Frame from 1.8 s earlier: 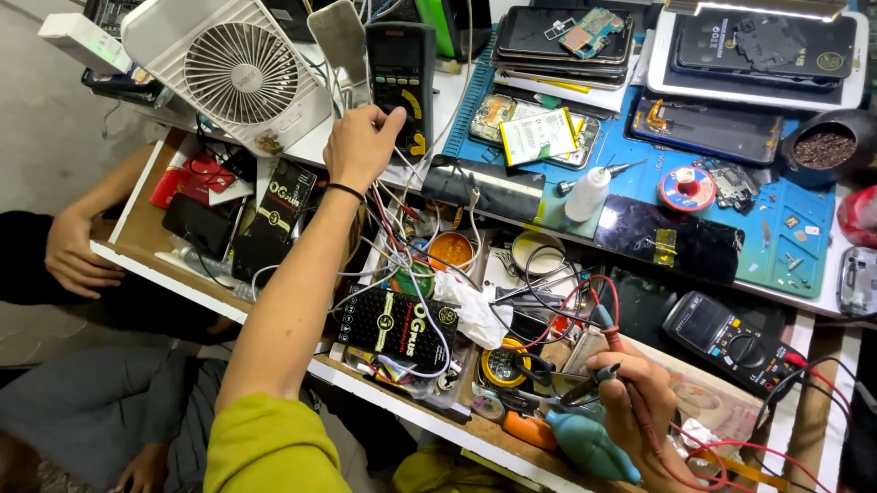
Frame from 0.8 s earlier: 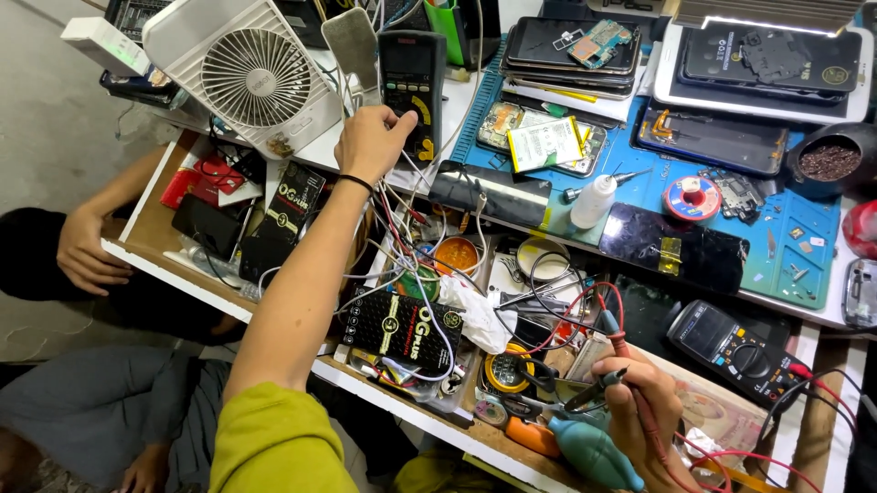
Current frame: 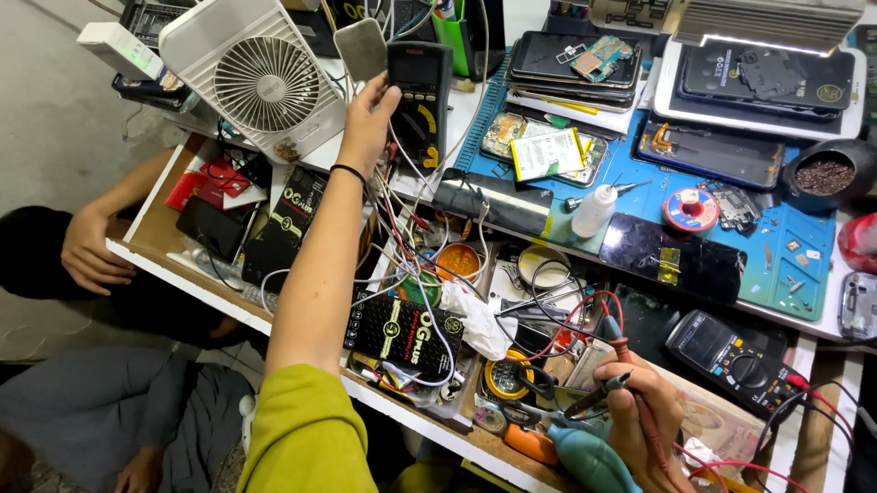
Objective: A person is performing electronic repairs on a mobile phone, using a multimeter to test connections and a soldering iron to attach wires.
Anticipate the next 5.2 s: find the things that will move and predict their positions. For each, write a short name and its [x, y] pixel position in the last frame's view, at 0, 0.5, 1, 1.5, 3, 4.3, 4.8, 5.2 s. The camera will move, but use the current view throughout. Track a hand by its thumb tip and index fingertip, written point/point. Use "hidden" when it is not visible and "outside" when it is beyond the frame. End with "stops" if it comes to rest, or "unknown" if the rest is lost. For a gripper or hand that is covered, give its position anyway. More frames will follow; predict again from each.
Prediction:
red multimeter probe: [630, 375] [628, 372] [631, 373] [647, 377] [725, 312] [703, 306] stops
black multimeter probe: [598, 394] [597, 392] [597, 392] [607, 385] [604, 290] [609, 282] stops
left hand: [395, 89]/[395, 70] [397, 92]/[394, 71] [383, 95]/[384, 77] [575, 324]/[596, 328] [642, 280]/[645, 264] [637, 270]/[641, 262] stops
right hand: [622, 391]/[601, 374] [622, 389]/[602, 373] [623, 387]/[602, 372] [630, 389]/[611, 370] [694, 274]/[701, 266] [673, 283]/[679, 280] [671, 284]/[674, 281] [670, 285]/[673, 282]

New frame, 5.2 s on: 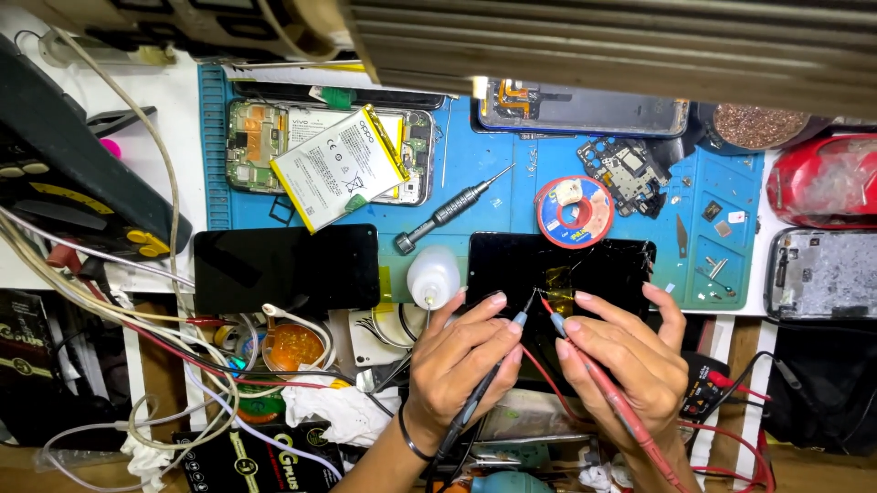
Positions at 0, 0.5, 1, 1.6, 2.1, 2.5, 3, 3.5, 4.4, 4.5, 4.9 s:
red multimeter probe: [599, 377] [601, 379] [596, 384] [596, 359] [602, 364] [605, 378] [605, 381] [604, 377] [609, 370] stops
right hand: [562, 337]/[565, 339] [563, 337]/[565, 339] [561, 344]/[562, 344] [561, 328]/[567, 323] [559, 328]/[565, 321] [560, 340]/[565, 332] [558, 338]/[565, 330] [558, 337]/[565, 330] [563, 329]/[567, 325] [564, 326]/[571, 320] [563, 323]/[571, 318]

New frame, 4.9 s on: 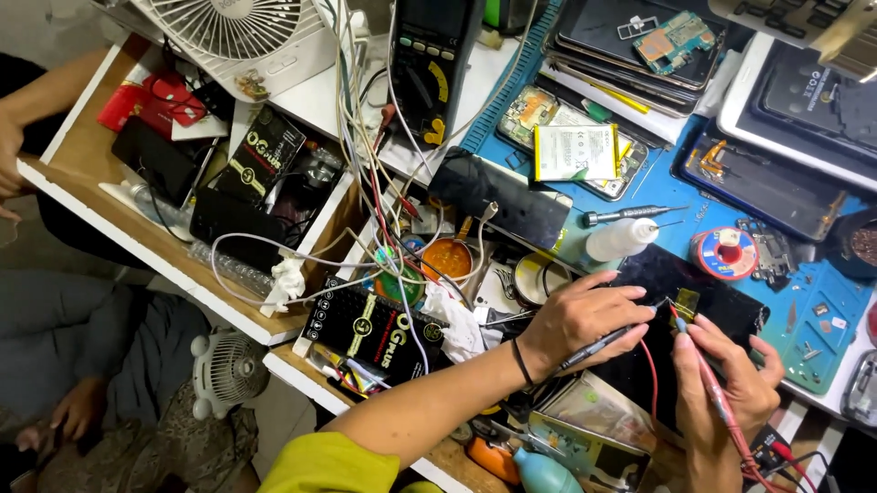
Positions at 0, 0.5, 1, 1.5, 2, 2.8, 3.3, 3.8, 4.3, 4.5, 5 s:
red multimeter probe: [711, 381] [710, 387] [711, 386] [710, 387] [710, 380] [711, 388] [709, 386] [737, 415] [688, 406] [681, 401] [628, 342]
black multimeter probe: [603, 341] [607, 345] [606, 344] [607, 345] [606, 341] [607, 345] [607, 345] [605, 372] [624, 424] [615, 431] outside
left hand: [645, 324]/[651, 314] [654, 334]/[658, 324] [656, 333]/[660, 324] [655, 334]/[659, 325] [645, 327]/[650, 316] [652, 337]/[657, 324] [653, 333]/[656, 324] [655, 345]/[658, 342] [654, 386]/[701, 378] [682, 374]/[693, 368] [653, 325]/[640, 301]
right hand: [681, 336]/[691, 334] [679, 342]/[689, 337] [680, 342]/[688, 339] [679, 342]/[687, 340] [684, 337]/[691, 335] [681, 343]/[690, 337] [679, 342]/[688, 337] [718, 370]/[735, 370] [676, 385]/[694, 365] [632, 400]/[678, 361] outside/[603, 492]

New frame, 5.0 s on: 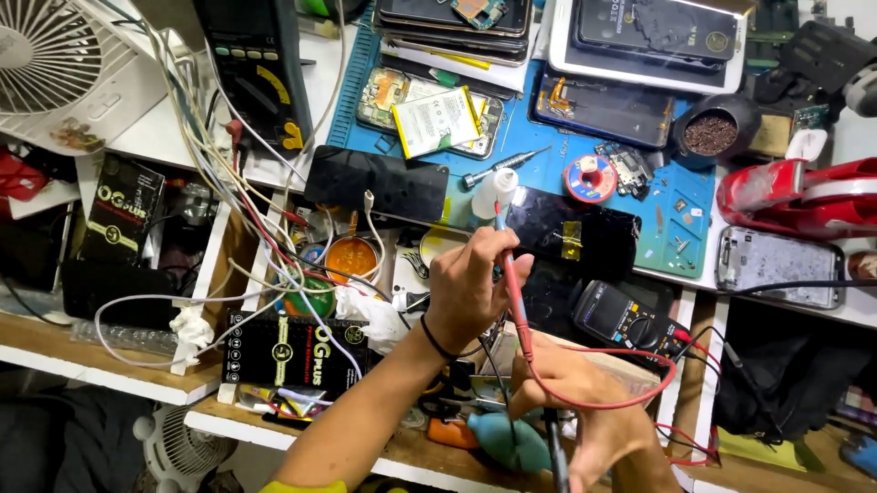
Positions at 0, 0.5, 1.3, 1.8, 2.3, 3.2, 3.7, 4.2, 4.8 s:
red multimeter probe: [513, 281] [450, 286] [432, 280] [435, 285] [477, 287] [506, 273] stops
black multimeter probe: [554, 438] [535, 342] [514, 235] [554, 208] [645, 275] [611, 296] stops
white plastic squeeze bottle with needle tip: [493, 193] [453, 220] [454, 205] [499, 178] stops
left hand: [531, 258]/[511, 240] [467, 262]/[458, 253] [450, 251]/[443, 252] [453, 264]/[447, 260] [519, 263]/[523, 249] [539, 258]/[545, 252] stops
right hand: [581, 485]/[515, 425] outside [432, 227]/[463, 188] [488, 189]/[523, 157] [628, 227]/[628, 185] [575, 260]/[576, 257] stops

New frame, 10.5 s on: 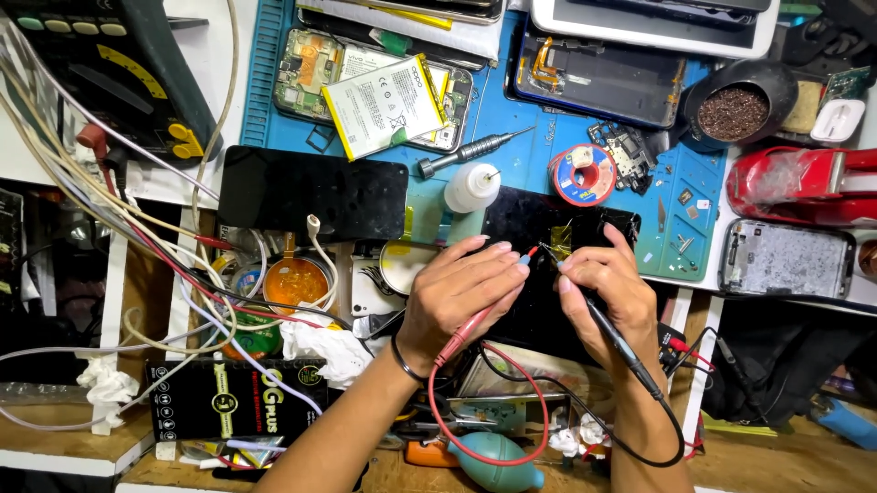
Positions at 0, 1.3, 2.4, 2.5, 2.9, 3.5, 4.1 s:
black multimeter probe: [608, 327] [607, 327] [605, 319] [609, 313] [653, 294] [645, 291] [646, 290]
right hand: [561, 277]/[564, 279] [558, 277]/[561, 275] [563, 274]/[565, 275] [574, 271]/[574, 275] [589, 254]/[588, 249] [582, 261]/[583, 267] [580, 260]/[582, 267]

